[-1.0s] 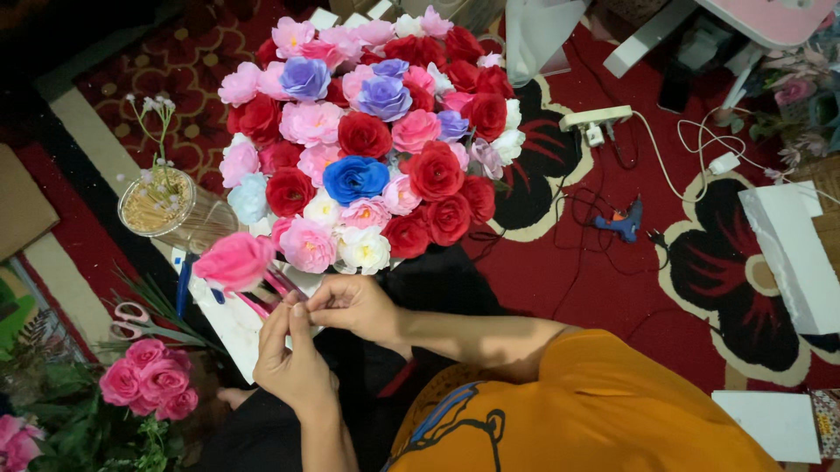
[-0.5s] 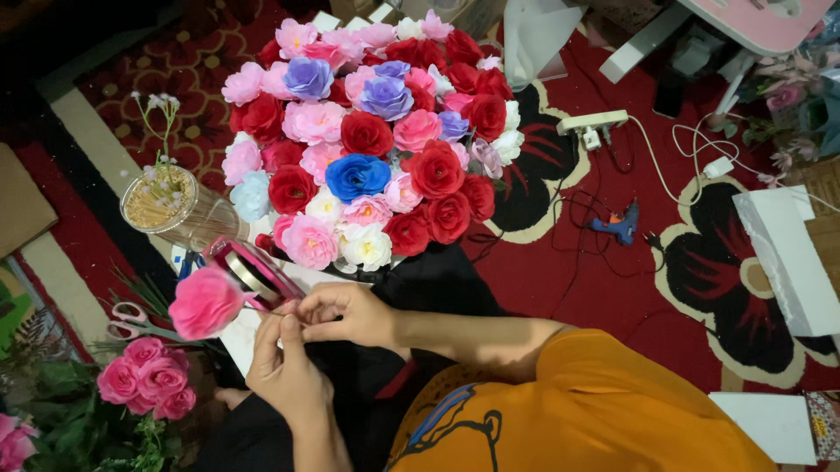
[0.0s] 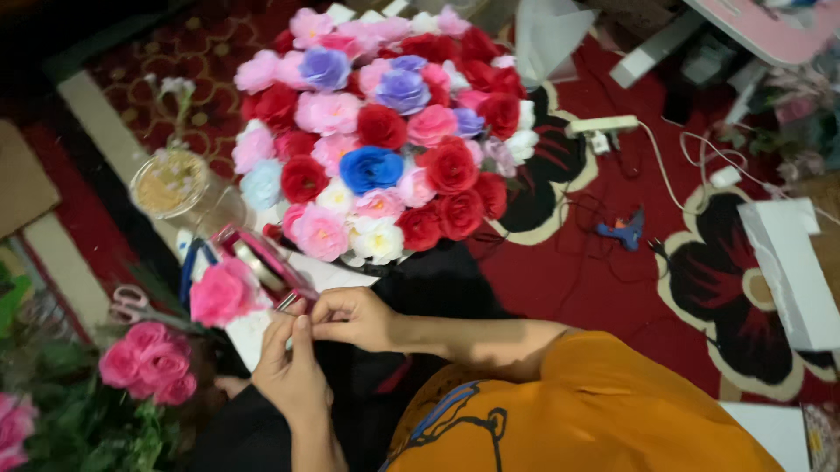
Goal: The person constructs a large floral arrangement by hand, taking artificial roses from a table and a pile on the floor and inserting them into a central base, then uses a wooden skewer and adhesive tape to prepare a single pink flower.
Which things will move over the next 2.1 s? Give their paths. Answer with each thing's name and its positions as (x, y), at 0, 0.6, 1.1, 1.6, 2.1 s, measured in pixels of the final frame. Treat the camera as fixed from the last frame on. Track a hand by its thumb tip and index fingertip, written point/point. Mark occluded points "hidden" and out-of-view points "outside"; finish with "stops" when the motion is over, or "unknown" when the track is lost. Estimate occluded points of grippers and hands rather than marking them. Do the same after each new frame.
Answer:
pink artificial rose on a wooden skewer: (224, 292) (206, 320) (216, 310) stops
left hand: (300, 319)/(304, 312) (273, 329)/(273, 326) (277, 323)/(279, 318) stops
right hand: (310, 332)/(315, 329) (305, 290)/(299, 282) (264, 291)/(275, 296) (277, 294)/(292, 299) (286, 309)/(300, 316)

